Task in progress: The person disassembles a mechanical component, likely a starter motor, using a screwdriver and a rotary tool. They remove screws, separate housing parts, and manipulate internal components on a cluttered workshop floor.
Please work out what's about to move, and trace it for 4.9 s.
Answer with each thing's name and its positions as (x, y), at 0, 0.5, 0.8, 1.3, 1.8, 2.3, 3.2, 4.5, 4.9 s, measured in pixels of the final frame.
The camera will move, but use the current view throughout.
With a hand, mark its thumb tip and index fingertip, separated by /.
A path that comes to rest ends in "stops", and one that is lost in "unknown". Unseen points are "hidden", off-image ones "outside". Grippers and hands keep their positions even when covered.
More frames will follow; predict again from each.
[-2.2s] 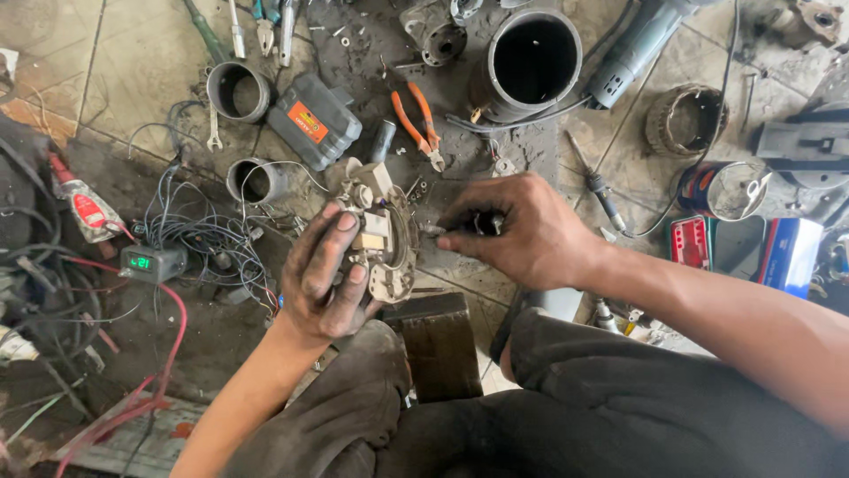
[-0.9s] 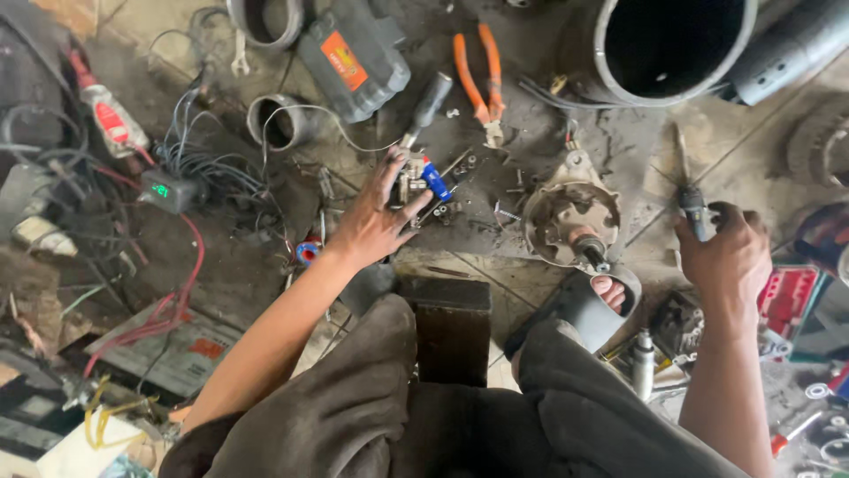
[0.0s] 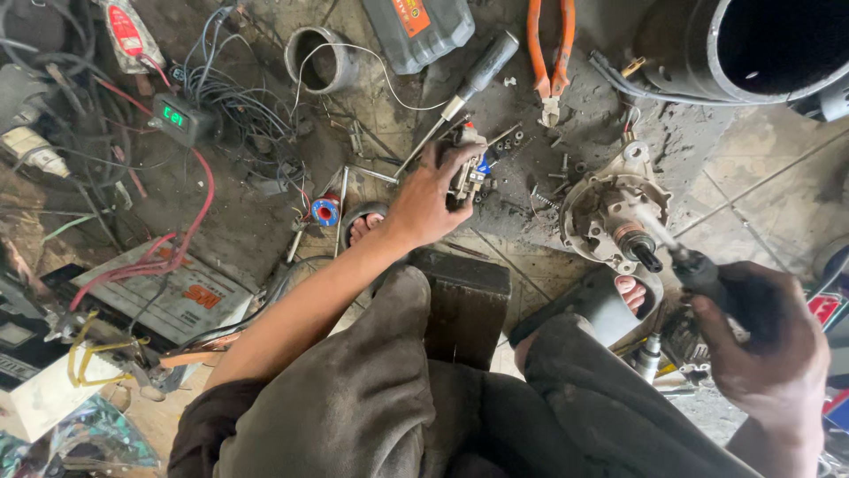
alternator rectifier and brush holder assembly: (464, 166) (476, 202) (482, 196) (481, 200) (478, 200) (475, 194) (473, 185) stops
black-handled soldering iron: (695, 270) (630, 264) (628, 259) (614, 260) (609, 260) (610, 261) (619, 263) (619, 271) (616, 279)
left hand: (468, 204)/(477, 148) (478, 233)/(494, 171) (475, 235)/(488, 172) (474, 233)/(480, 190) (472, 235)/(478, 192) (473, 213)/(478, 199) (477, 213)/(484, 195) (482, 216)/(488, 200) (483, 220)/(490, 201)
right hand: (702, 303)/(729, 280) (639, 290)/(649, 255) (642, 290)/(655, 261) (627, 288)/(641, 262) (624, 287)/(634, 262) (622, 302)/(625, 258) (632, 300)/(633, 263) (636, 309)/(633, 274) (628, 323)/(639, 278)

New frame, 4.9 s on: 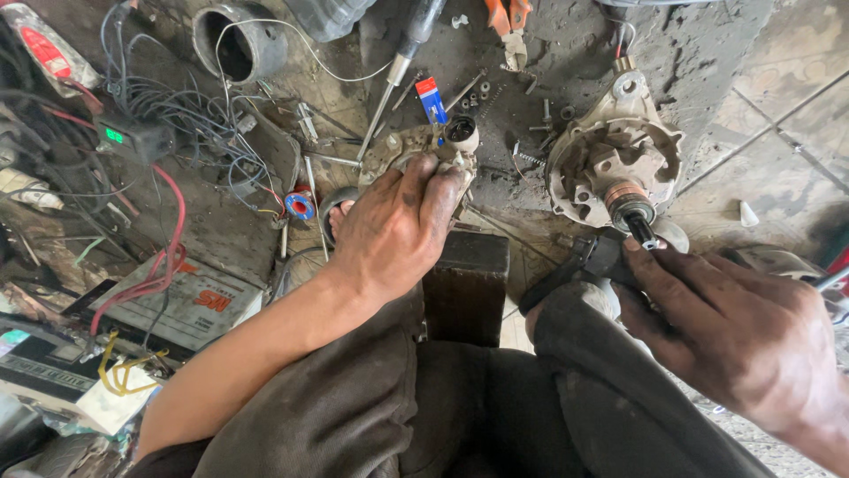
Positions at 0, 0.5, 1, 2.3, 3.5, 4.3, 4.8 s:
right hand: (629, 301)/(635, 247) (628, 301)/(630, 254) (633, 296)/(629, 250) (624, 300)/(626, 246) (626, 303)/(634, 251) (624, 297)/(641, 267) (633, 292)/(626, 258)

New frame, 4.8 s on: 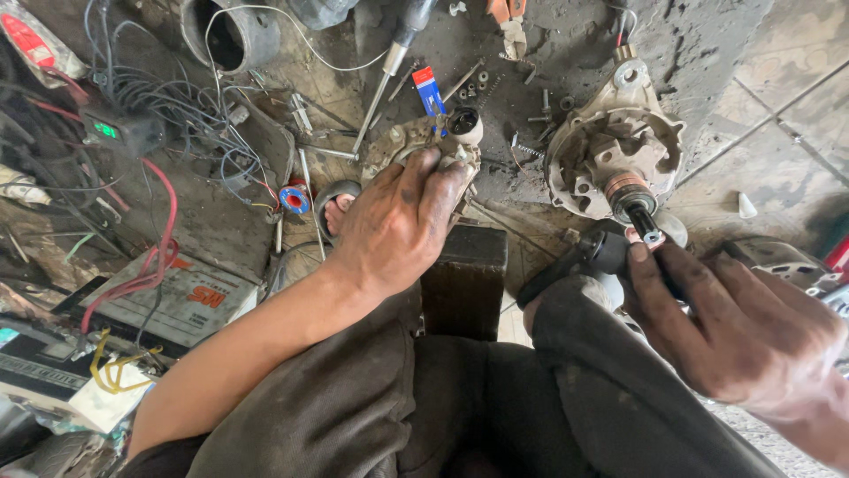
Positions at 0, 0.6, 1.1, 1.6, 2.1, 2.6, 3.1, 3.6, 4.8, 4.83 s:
alternator rectifier and brush holder assembly: (430, 150) (430, 145) (430, 140) (429, 141) (433, 138) (432, 138) (465, 118) (540, 127) (508, 140) (509, 139)
black-handled soldering iron: (606, 251) (606, 259) (615, 245) (608, 253) (615, 247) (617, 247) (646, 230) (778, 253) (729, 217) (726, 213)
left hand: (447, 195)/(455, 166) (446, 195)/(458, 162) (442, 192)/(460, 160) (446, 193)/(459, 162) (446, 188)/(455, 160) (449, 183)/(453, 154) (467, 166)/(467, 113) (500, 170)/(538, 84) (483, 192)/(516, 123) (482, 193)/(519, 125)
right hand: (639, 286)/(633, 251) (629, 296)/(643, 245) (640, 286)/(645, 246) (634, 297)/(648, 246) (641, 286)/(650, 249) (639, 283)/(657, 238) (664, 280)/(681, 228) (786, 303)/(836, 264) (764, 270)/(768, 215) (760, 266)/(768, 217)

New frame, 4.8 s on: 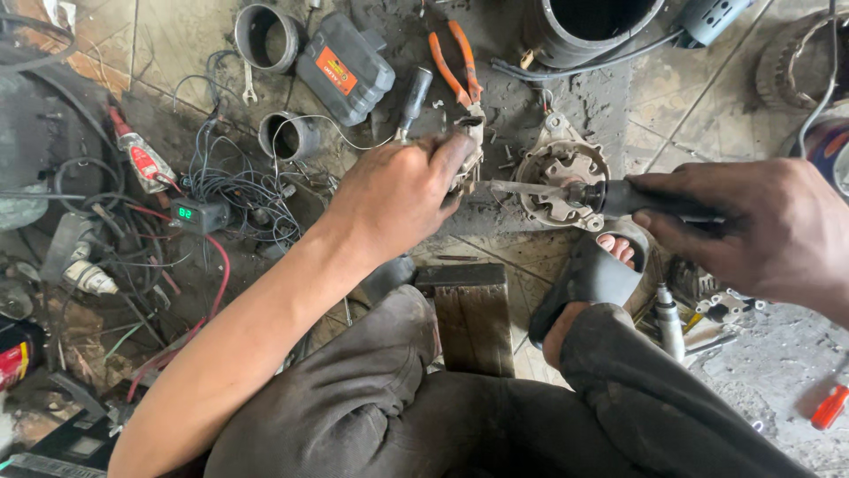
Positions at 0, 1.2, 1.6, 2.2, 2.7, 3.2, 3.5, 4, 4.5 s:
alternator rectifier and brush holder assembly: (462, 155) (468, 158) (474, 160) (417, 136) (477, 172) (476, 175) (476, 174) (471, 175) (458, 162)
black-handled soldering iron: (616, 197) (623, 198) (635, 202) (713, 181) (698, 230) (647, 216) (637, 217) (628, 216) (611, 216)
left hand: (454, 196)/(464, 143) (464, 195)/(471, 138) (464, 190)/(475, 137) (410, 156)/(412, 121) (474, 205)/(472, 153) (473, 202)/(474, 150) (474, 204)/(475, 150) (463, 209)/(472, 152) (452, 175)/(467, 149)
right hand: (648, 221)/(642, 195) (651, 219)/(649, 186) (656, 232)/(660, 192) (728, 224)/(722, 188) (714, 265)/(729, 224) (665, 242)/(680, 202) (652, 252)/(663, 215) (653, 257)/(655, 217) (636, 255)/(646, 220)

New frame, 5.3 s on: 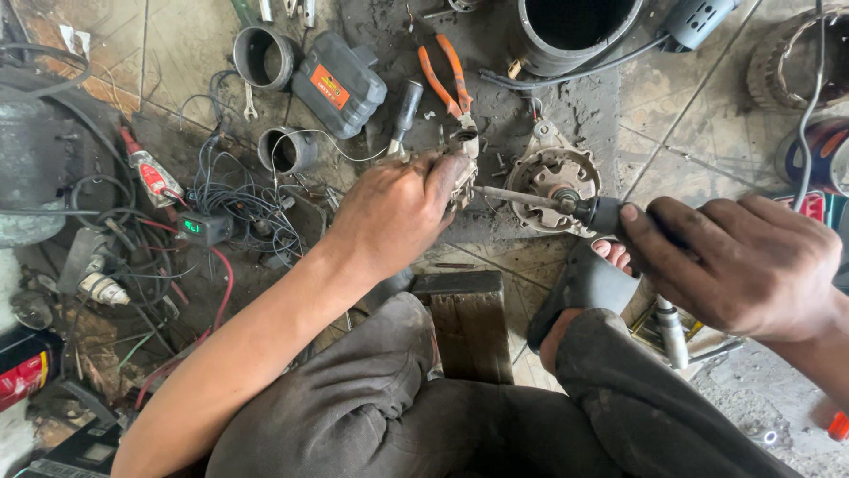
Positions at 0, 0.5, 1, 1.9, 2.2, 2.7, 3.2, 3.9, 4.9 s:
black-handled soldering iron: (604, 215) (601, 222) (601, 214) (608, 217) (607, 218) (601, 234) (603, 232) (602, 226) (608, 217)
right hand: (630, 250)/(628, 217) (623, 256)/(626, 218) (618, 246)/(624, 212) (633, 251)/(635, 215) (635, 254)/(630, 222) (615, 269)/(624, 231) (621, 262)/(628, 227) (627, 258)/(630, 220) (636, 248)/(636, 211)

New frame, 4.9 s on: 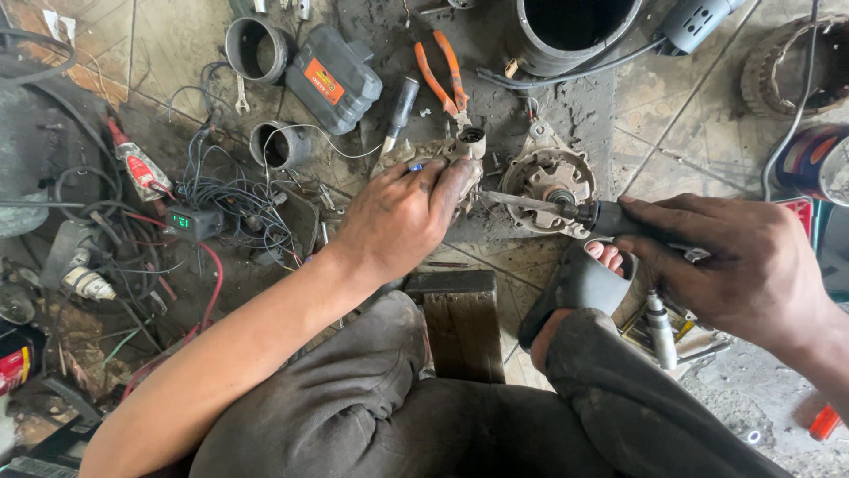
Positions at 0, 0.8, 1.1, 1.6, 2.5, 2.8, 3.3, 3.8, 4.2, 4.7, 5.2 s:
alternator rectifier and brush holder assembly: (446, 167) (462, 177) (460, 215) (448, 171) (457, 174) (457, 170) (452, 172) (442, 155) (450, 168) (438, 147) (433, 148)
black-handled soldering iron: (605, 218) (605, 208) (595, 220) (594, 223) (603, 203) (604, 208) (603, 207) (605, 209) (611, 208) (602, 212) (605, 198)
left hand: (449, 198)/(461, 157) (455, 215)/(458, 165) (457, 237)/(459, 190) (452, 202)/(461, 154) (457, 207)/(456, 155) (457, 205)/(456, 152) (445, 186)/(458, 159) (447, 177)/(460, 143) (449, 185)/(463, 157) (447, 182)/(460, 139) (443, 178)/(455, 139)
right hand: (632, 249)/(632, 212) (624, 234)/(621, 196) (631, 250)/(615, 216) (617, 249)/(620, 229) (626, 234)/(622, 198) (637, 238)/(626, 195) (624, 238)/(622, 203) (638, 241)/(633, 198) (641, 239)/(632, 214) (630, 233)/(632, 218) (627, 230)/(629, 201)

